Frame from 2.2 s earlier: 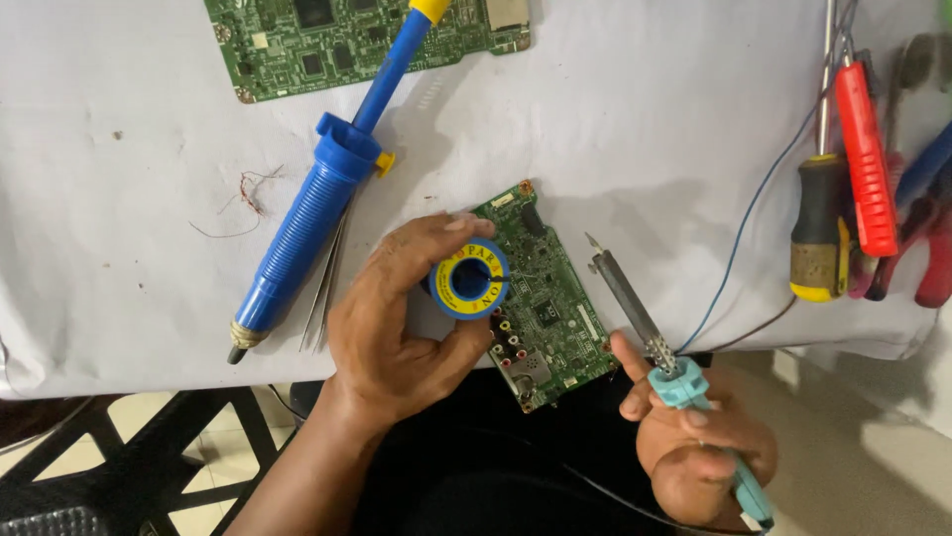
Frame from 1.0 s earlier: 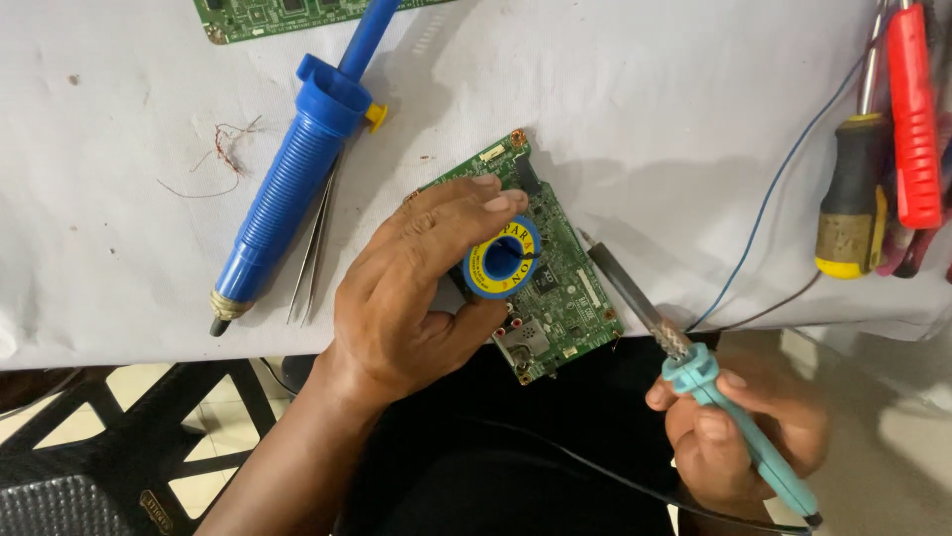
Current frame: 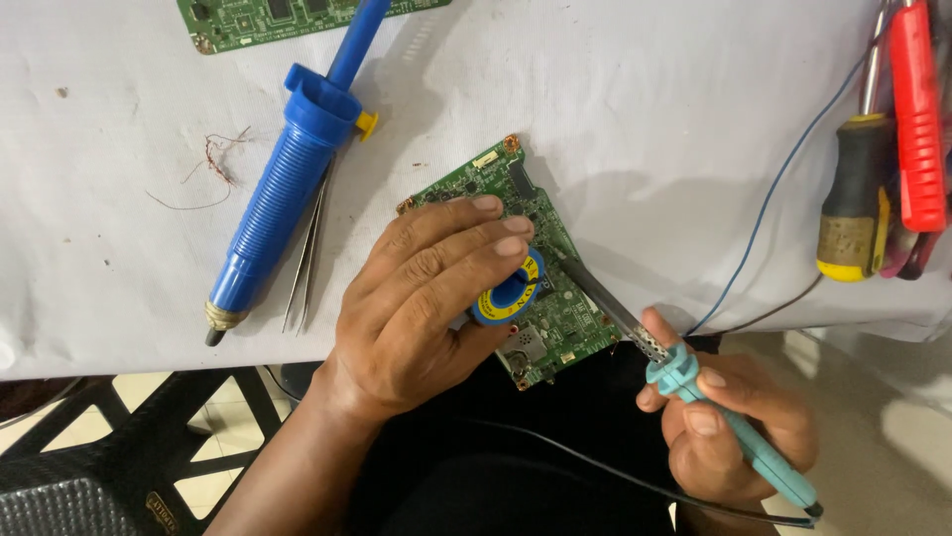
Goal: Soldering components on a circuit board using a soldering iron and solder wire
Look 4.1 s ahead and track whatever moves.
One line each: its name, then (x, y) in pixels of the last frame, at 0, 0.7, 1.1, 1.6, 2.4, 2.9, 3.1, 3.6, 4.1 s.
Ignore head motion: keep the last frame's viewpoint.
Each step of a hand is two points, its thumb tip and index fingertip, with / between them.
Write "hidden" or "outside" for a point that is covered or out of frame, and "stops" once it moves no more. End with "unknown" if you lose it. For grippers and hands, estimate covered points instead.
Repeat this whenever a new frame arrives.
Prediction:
soldering iron with teal handle: (674, 371) (673, 369) (674, 370) (672, 370) (680, 372) (705, 486) outside outside (677, 512)
blue and yellow solder wire spool: (507, 286) (502, 285) (503, 287) (509, 290) (505, 285) (424, 246) (365, 254) (327, 301) (323, 371)
left hand: (517, 317)/(509, 252) (515, 316)/(503, 250) (515, 319)/(503, 252) (517, 309)/(516, 253) (515, 317)/(503, 247) (442, 245)/(393, 204) (399, 252)/(343, 217) (368, 299)/(311, 290) (354, 456)/(327, 457)
right hand: (707, 410)/(701, 384) (703, 408)/(701, 382) (707, 408)/(701, 383) (705, 410)/(704, 388) (712, 405)/(716, 383) (747, 530)/(754, 507) outside outside (719, 531)/(711, 530)

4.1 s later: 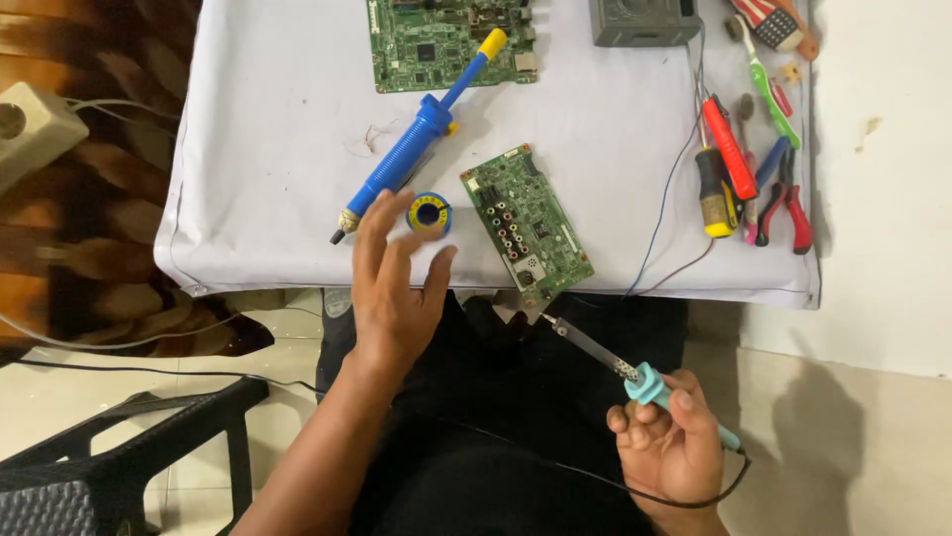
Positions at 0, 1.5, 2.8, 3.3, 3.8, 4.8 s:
soldering iron with teal handle: (646, 384) (626, 393) (635, 376) (632, 386) (654, 295) (621, 264)
left hand: (446, 245)/(437, 231) (452, 332)/(483, 294) (533, 350)/(539, 337) (487, 278)/(456, 264) (519, 208)/(499, 206) (512, 206)/(507, 198)
right hand: (677, 395)/(669, 386) (641, 429)/(654, 398) (666, 376)/(662, 397) (679, 401)/(660, 382) (671, 310)/(677, 301) (643, 273)/(635, 266)

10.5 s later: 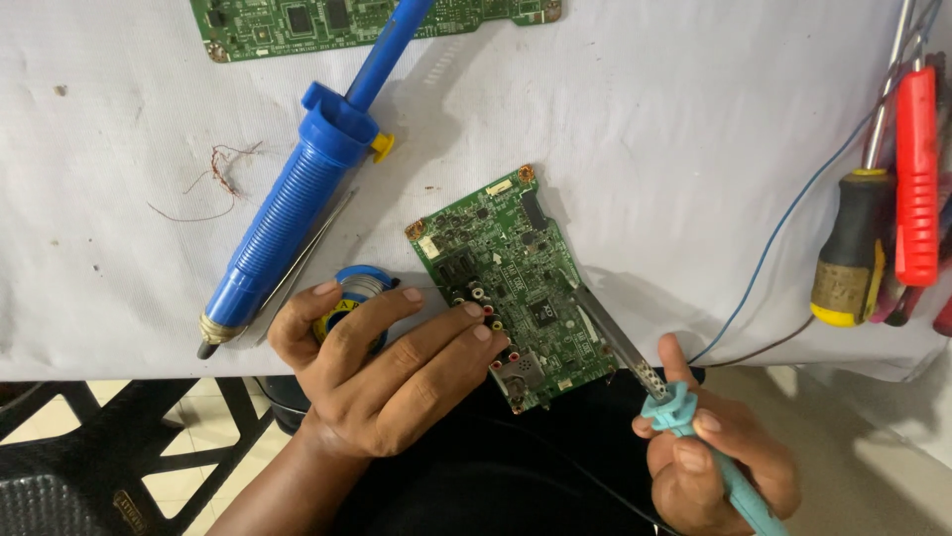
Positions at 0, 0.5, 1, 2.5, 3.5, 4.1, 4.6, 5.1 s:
soldering iron with teal handle: (669, 408) (665, 408) (669, 412) (669, 411) (666, 411) (674, 413) (703, 526) outside
small green circuit board with RCA jacks: (516, 287) (516, 287) (516, 287) (516, 287) (516, 287) (516, 287) (516, 287) (529, 302)
left hand: (490, 339)/(482, 342) (495, 338)/(484, 338) (496, 337)/(482, 339) (495, 334)/(482, 336) (498, 334)/(483, 337) (497, 332)/(483, 337) (503, 358)/(477, 369) (439, 424)/(519, 410)
right hand: (698, 443)/(701, 427) (696, 443)/(693, 427) (699, 434)/(697, 434) (700, 445)/(699, 431) (695, 444)/(695, 428) (707, 445)/(703, 427) outside/(706, 485) outside

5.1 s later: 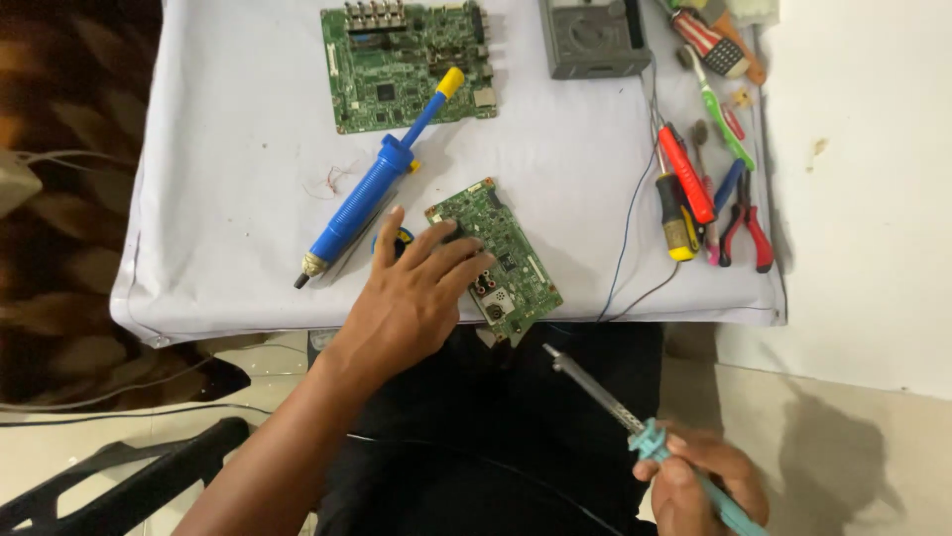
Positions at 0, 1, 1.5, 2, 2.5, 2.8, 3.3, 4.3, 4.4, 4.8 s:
soldering iron with teal handle: (649, 441) (662, 433) (614, 303) (590, 229) (630, 368) (604, 353) (640, 316) (613, 334) (599, 320) (597, 319)
blue and yellow solder wire spool: (397, 243) (397, 243) (397, 243) (397, 243) (406, 282) (485, 371) (440, 347) (459, 269) (463, 267) (455, 253)
small green circuit board with RCA jacks: (495, 259) (517, 246) (509, 263) (501, 244) stops
left hand: (445, 282)/(488, 254) (547, 257)/(525, 230) (473, 338)/(470, 295) (468, 338)/(461, 314) (426, 299)/(395, 252) (522, 395)/(494, 341) (474, 342)/(446, 312) (465, 237)/(469, 219) (471, 240)/(472, 221) (471, 233)/(479, 226)
right hand: (677, 450)/(659, 441) (697, 436)/(648, 427) (571, 344)/(597, 318) (560, 281)/(580, 254) (602, 414)/(628, 388) (550, 415)/(608, 390) (603, 341)/(646, 340) (632, 334)/(602, 314) (617, 323)/(620, 322) (618, 321)/(614, 320)

